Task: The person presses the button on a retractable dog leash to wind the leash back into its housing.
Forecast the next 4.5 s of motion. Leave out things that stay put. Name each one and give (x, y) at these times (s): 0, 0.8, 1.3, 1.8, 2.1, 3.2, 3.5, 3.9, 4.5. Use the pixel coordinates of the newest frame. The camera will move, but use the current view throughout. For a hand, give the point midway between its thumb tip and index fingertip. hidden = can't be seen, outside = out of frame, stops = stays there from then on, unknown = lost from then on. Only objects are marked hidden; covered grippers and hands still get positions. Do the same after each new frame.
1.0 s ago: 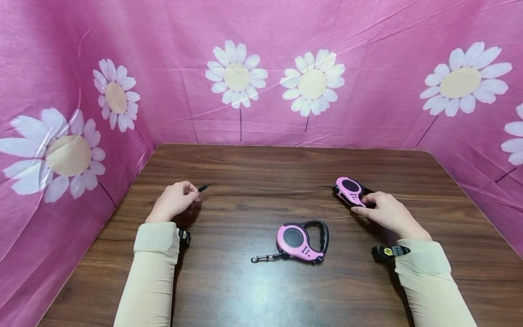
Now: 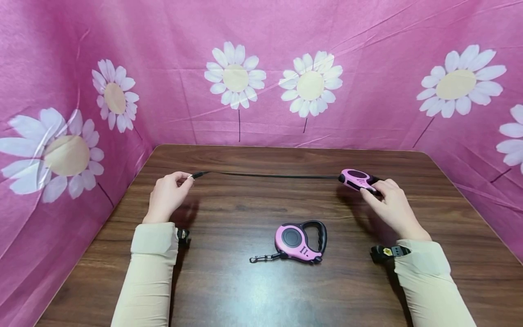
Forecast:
pink and black retractable dog leash: (359, 180) (361, 180) (359, 179) (357, 179) (353, 181) (346, 183) (343, 183) (341, 183) (339, 185)
left hand: (193, 178) (197, 176) (198, 176) (200, 177) (202, 177) (212, 181) (217, 183) (220, 184) (226, 186)
right hand: (374, 195) (376, 195) (375, 194) (372, 196) (369, 197) (360, 197) (357, 197) (356, 198) (352, 199)

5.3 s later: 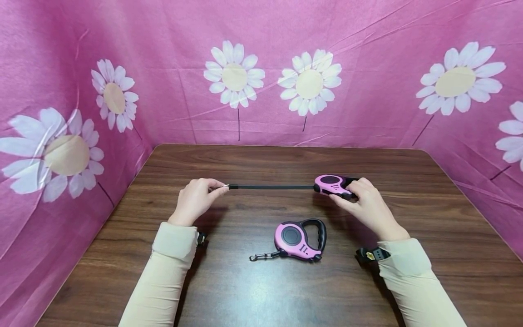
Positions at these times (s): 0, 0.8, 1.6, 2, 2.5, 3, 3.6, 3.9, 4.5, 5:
pink and black retractable dog leash: (333, 185) (330, 186) (326, 187) (324, 187) (323, 188) (321, 188) (317, 189) (315, 189) (310, 191) (308, 192)
left hand: (231, 188) (235, 190) (239, 190) (241, 192) (243, 193) (246, 194) (249, 195) (251, 195) (254, 198) (255, 198)
right hand: (347, 200) (345, 200) (341, 202) (339, 202) (338, 203) (335, 203) (333, 204) (330, 205) (327, 207) (324, 208)

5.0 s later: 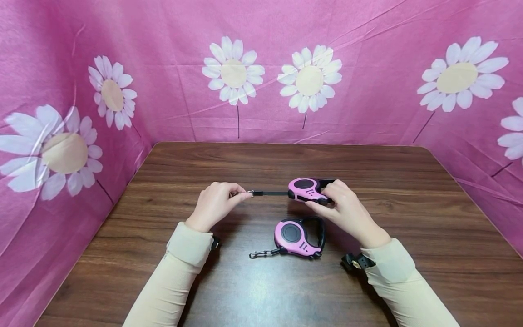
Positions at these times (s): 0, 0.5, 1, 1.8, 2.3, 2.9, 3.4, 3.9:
pink and black retractable dog leash: (307, 190) (303, 188) (300, 189) (296, 191) (296, 190) (296, 189) (297, 194) (298, 196)
left hand: (254, 196) (256, 197) (259, 198) (263, 201) (267, 206) (272, 209) (272, 213) (271, 217)
right hand: (324, 205) (320, 205) (317, 207) (313, 209) (314, 208) (312, 201) (312, 205) (315, 207)

